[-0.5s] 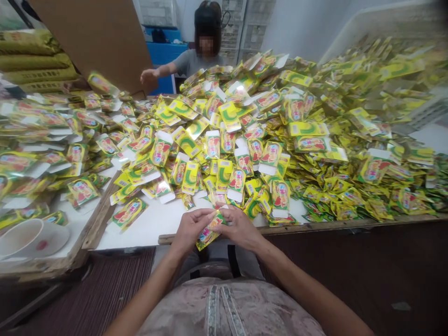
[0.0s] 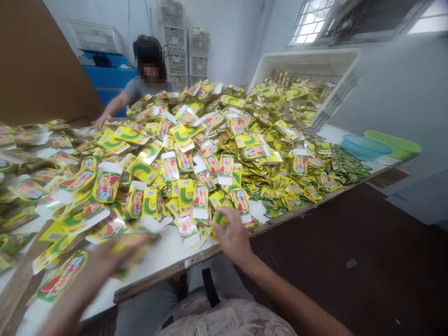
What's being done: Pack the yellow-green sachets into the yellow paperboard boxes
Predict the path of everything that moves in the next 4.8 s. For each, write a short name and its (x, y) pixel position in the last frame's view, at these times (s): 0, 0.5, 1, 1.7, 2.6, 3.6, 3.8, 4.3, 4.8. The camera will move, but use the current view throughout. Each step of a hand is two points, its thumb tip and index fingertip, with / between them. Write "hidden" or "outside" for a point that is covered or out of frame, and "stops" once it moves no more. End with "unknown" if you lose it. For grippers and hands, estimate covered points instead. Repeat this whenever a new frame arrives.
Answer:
yellow paperboard box: hidden hidden (194, 186) (147, 195) (121, 240) (149, 255) (156, 260) (156, 254) (136, 265)
yellow-green sachet: hidden hidden (259, 185) (240, 188) (153, 253) (155, 236) hidden hidden hidden
yellow-green sachet: hidden hidden hidden hidden hidden hidden hidden (216, 169) (162, 227)
right hand: (215, 221)/(216, 211) (222, 208)/(215, 199) (260, 194)/(251, 184) (245, 183)/(249, 182) (150, 255)/(156, 250) (160, 232)/(160, 237) (157, 231)/(165, 231) (217, 171)/(212, 169) (171, 226)/(167, 228)

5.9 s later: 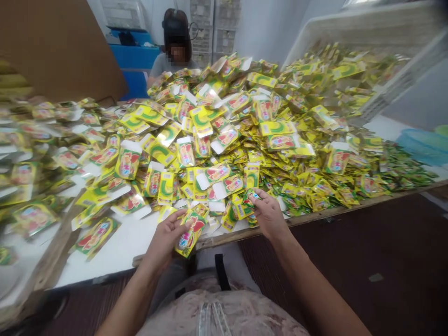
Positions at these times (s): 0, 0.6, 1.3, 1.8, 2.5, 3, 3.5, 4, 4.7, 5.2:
yellow paperboard box: (191, 231) (110, 251) (130, 254) (143, 260) (147, 262) (148, 268) outside hidden hidden hidden
yellow paperboard box: hidden (170, 214) (170, 214) (170, 214) (170, 214) (170, 214) (171, 218) (170, 222) (196, 216) (192, 221)
small green sachet: (252, 196) (160, 249) (169, 235) (161, 230) (159, 237) hidden hidden hidden hidden hidden
yellow-green sachet: hidden hidden hidden hidden hidden hidden hidden hidden (249, 169) (200, 202)
left hand: (194, 221)/(188, 209) (108, 242)/(104, 229) (127, 247)/(128, 235) (144, 247)/(148, 233) (151, 248)/(156, 233) (153, 247)/(157, 236) outside (168, 228)/(168, 221) (193, 219)/(190, 213) (200, 227)/(196, 212)
right hand: (249, 194)/(248, 189) (162, 245)/(158, 250) (162, 236)/(166, 240) (154, 230)/(163, 229) (156, 232)/(167, 231) (151, 255)/(155, 255) (167, 232)/(165, 211) (191, 211)/(179, 202) (245, 171)/(243, 170) (197, 210)/(194, 204)

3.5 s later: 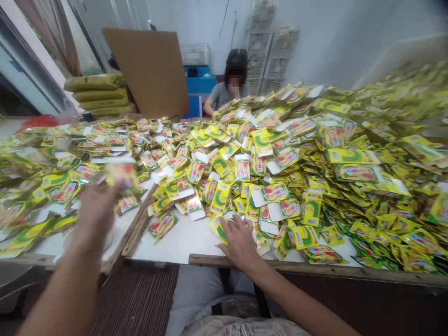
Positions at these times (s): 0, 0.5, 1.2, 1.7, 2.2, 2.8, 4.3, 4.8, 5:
yellow paperboard box: (220, 229) (222, 233) (247, 234) (243, 238) (253, 230) (241, 248) (260, 259) stops
yellow-green sachet: hidden hidden (316, 198) (261, 221) (287, 225) (269, 222) hidden hidden hidden
small green sachet: hidden hidden hidden hidden hidden hidden (346, 249) (340, 244) (339, 231)
left hand: (132, 187)/(120, 180) (225, 238)/(222, 231) (250, 236)/(244, 229) (257, 245)/(249, 229) (249, 246)/(250, 225) (253, 241)/(245, 231) (276, 248)/(263, 239) stops
right hand: (218, 242)/(219, 220) (250, 228)/(240, 215) (312, 199)/(306, 197) (260, 228)/(253, 221) (285, 229)/(282, 223) (270, 227)/(267, 225) (349, 248)/(353, 251) (350, 244)/(350, 242) (340, 248)/(340, 240)

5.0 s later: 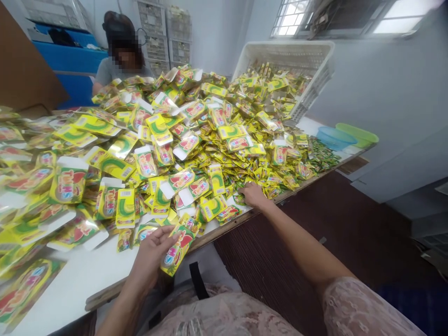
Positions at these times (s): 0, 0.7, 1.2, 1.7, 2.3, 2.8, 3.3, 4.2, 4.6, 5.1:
yellow paperboard box: (178, 248) (176, 248) (179, 252) (171, 254) (162, 258) (162, 251) hidden hidden hidden hidden
yellow paperboard box: (227, 215) (227, 215) (227, 215) (227, 215) (227, 215) (227, 215) (227, 215) (209, 216) (197, 205) (198, 222)
small green sachet: (240, 189) (252, 198) (196, 223) (181, 229) (176, 234) hidden hidden hidden hidden hidden
yellow-green sachet: hidden hidden hidden hidden hidden hidden hidden hidden (235, 195) (217, 203)
left hand: (182, 233)/(176, 227) (181, 234)/(175, 230) (182, 239)/(178, 231) (175, 240)/(173, 231) (164, 243)/(164, 231) (157, 246)/(143, 242) (89, 212)/(92, 210) (205, 227)/(203, 215) (199, 218)/(191, 198) (199, 225)/(195, 219)
right hand: (242, 201)/(242, 196) (256, 202)/(252, 203) (198, 221)/(198, 224) (176, 230)/(181, 226) (175, 231)/(178, 229) (169, 238)/(170, 232) (222, 217)/(224, 207) (224, 219)/(219, 214) (234, 197)/(235, 195) (220, 203)/(224, 199)

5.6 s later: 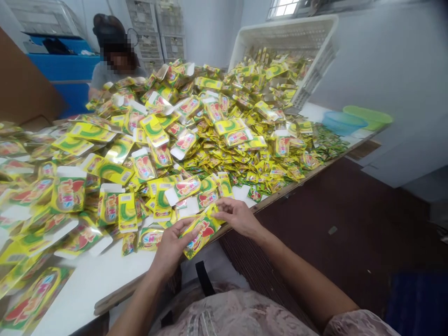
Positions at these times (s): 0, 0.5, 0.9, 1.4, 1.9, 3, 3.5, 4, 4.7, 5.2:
yellow paperboard box: (200, 232) (195, 234) (190, 237) (179, 240) (170, 250) hidden hidden hidden hidden hidden
yellow paperboard box: hidden hidden hidden hidden hidden hidden (189, 205) (193, 213) (186, 214) (174, 218)
small green sachet: hidden (247, 191) (214, 209) (198, 216) (188, 226) hidden hidden hidden hidden hidden
left hand: (199, 229)/(198, 220) (198, 226)/(195, 220) (192, 230)/(191, 221) (183, 231)/(183, 221) (180, 236)/(181, 226) unknown
right hand: (210, 215)/(212, 210) (249, 195)/(248, 196) (204, 215)/(209, 216) (199, 214)/(203, 216) (190, 226)/(193, 220) (221, 192)/(224, 182) (205, 222)/(198, 210) (242, 183)/(235, 177) (232, 192)/(231, 189) (196, 214)/(198, 202)

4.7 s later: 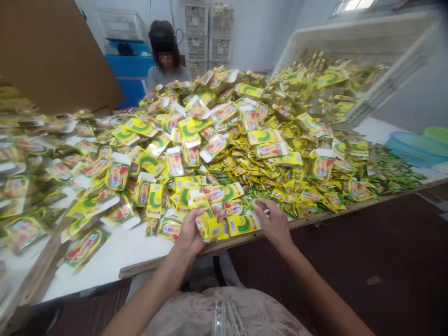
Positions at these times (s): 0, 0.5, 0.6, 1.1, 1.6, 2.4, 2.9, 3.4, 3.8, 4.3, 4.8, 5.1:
yellow paperboard box: (204, 217) (193, 219) (191, 226) (192, 228) (193, 224) (202, 217) (203, 227) (203, 233) (232, 219) (214, 232) (214, 234) (214, 242)
small green sachet: hidden hidden hidden hidden hidden hidden hidden hidden hidden (255, 204) (255, 206) (230, 223)
left hand: (206, 210)/(214, 199) (160, 206)/(194, 201) (169, 209)/(192, 208) (181, 229)/(191, 201) (187, 223)/(195, 199) (200, 219)/(195, 199) (201, 222)/(202, 204) (202, 222)/(206, 208) (221, 226)/(220, 213) (224, 226)/(220, 216) (223, 234)/(218, 222) (222, 243)/(221, 232)
right hand: (253, 206)/(252, 202) (214, 221)/(217, 208) (210, 221)/(211, 209) (216, 228)/(205, 223) (207, 219)/(210, 209) (207, 212)/(219, 200) (215, 212)/(220, 208) (208, 242)/(207, 215) (226, 230)/(223, 227) (257, 209)/(259, 199) (250, 207)/(254, 210) (221, 229)/(227, 229)

